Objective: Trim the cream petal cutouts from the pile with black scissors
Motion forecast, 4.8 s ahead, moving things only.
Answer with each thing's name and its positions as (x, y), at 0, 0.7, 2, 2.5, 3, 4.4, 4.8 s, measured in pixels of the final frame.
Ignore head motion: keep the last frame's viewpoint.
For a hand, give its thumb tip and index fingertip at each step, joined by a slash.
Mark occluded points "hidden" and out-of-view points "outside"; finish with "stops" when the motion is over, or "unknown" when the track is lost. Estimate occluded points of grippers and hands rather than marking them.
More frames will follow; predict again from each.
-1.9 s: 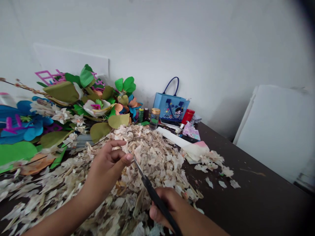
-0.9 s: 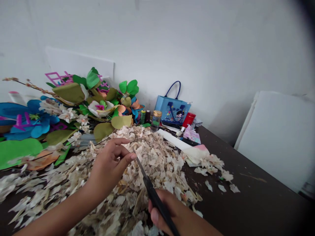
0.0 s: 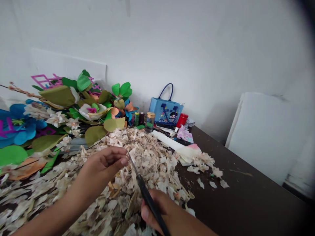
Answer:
black-handled scissors: (142, 185) (142, 184) (141, 186) (141, 195) (142, 198) (142, 192) (143, 192)
cream petal cutout: (128, 156) (128, 158) (126, 159) (124, 168) (120, 178) (122, 173) (123, 173)
right hand: (145, 213)/(145, 212) (142, 213)/(144, 211) (142, 221)/(146, 213) (146, 232)/(149, 221) (148, 232)/(152, 223) (148, 223)/(154, 218) (147, 224)/(154, 217)

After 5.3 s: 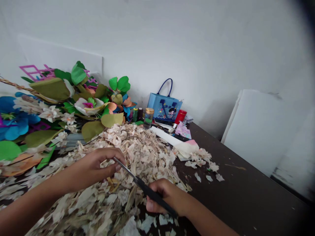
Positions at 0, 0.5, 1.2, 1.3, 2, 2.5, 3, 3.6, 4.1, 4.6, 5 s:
black-handled scissors: (142, 184) (142, 185) (165, 166) (171, 163) (169, 165) (162, 168) (150, 169) (148, 173) stops
cream petal cutout: (122, 166) (121, 166) (111, 147) (113, 148) hidden hidden hidden hidden hidden hidden hidden
cream petal cutout: hidden hidden hidden hidden hidden hidden (135, 138) (141, 144) (141, 148) stops
left hand: (120, 165)/(125, 168) (121, 164)/(125, 168) (112, 151)/(104, 160) (113, 152)/(104, 161) (127, 142)/(131, 145) (127, 147)/(129, 149) (134, 136)/(130, 140) (142, 149)/(138, 144) (141, 150)/(140, 136) (143, 148)/(138, 137) (142, 149)/(136, 142)
right hand: (144, 213)/(154, 206) (146, 215)/(151, 209) (167, 185)/(152, 178) (173, 181)/(155, 175) (158, 186)/(152, 179) (153, 192)/(150, 184) (147, 200)/(146, 186) (145, 198)/(146, 190) (144, 196)/(145, 190) (144, 196)/(149, 194) (143, 192)/(149, 195)

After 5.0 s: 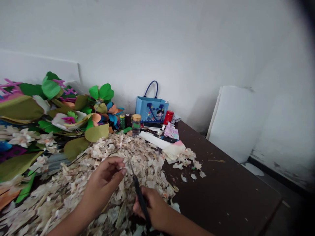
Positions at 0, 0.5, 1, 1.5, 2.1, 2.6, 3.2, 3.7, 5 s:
black-handled scissors: (137, 185) (137, 190) (133, 193) (137, 192) (135, 189) (135, 186) (138, 183) (139, 187) (136, 188)
cream petal cutout: (124, 168) (121, 166) (124, 170) (130, 174) (126, 170) (125, 165) (121, 163) (127, 170) (125, 167)
left hand: (126, 169)/(121, 162) (121, 164)/(114, 156) (126, 169)/(119, 160) (134, 176)/(127, 170) (129, 171)/(122, 161) (128, 167)/(122, 163) (121, 162)/(117, 155) (128, 169)/(125, 167) (126, 168)/(118, 153)
right hand: (131, 208)/(139, 207) (129, 225)/(131, 206) (128, 225)/(131, 210) (132, 216)/(134, 208) (130, 214)/(139, 211) (131, 212)/(139, 210) (135, 210)/(137, 203) (130, 212)/(133, 197) (129, 215)/(134, 202)

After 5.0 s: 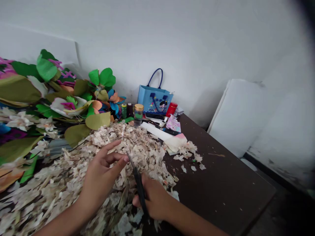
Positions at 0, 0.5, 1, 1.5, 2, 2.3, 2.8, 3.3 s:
left hand: (129, 156)/(120, 142) (129, 155)/(120, 141) (129, 156)/(121, 138) (125, 158)/(122, 135) (130, 154)/(124, 140) (132, 153)/(127, 144) (132, 156)/(128, 150) (132, 154)/(125, 145)
right hand: (131, 201)/(135, 188) (133, 194)/(136, 189) (131, 200)/(139, 193) (131, 202)/(136, 191) (132, 197)/(136, 190) (128, 200)/(134, 184) (128, 194)/(134, 183) (133, 190)/(135, 180)

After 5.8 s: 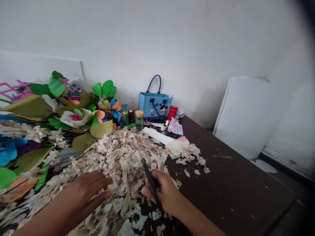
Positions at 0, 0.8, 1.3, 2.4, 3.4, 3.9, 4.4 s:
black-handled scissors: (147, 170) (155, 156) (157, 153) (145, 171) (148, 167) (165, 157) (189, 162)
long cream petal cutout: hidden hidden hidden (130, 150) (135, 152) (165, 138) (210, 150)
left hand: (109, 194)/(113, 187) (132, 171)/(134, 168) (153, 189)/(156, 183) (133, 151)/(126, 134) unknown
right hand: (140, 191)/(148, 190) (149, 172)/(153, 172) (153, 168)/(156, 166) (143, 194)/(154, 188) (148, 179)/(153, 178) (159, 172)/(159, 169) (172, 166)/(173, 161)

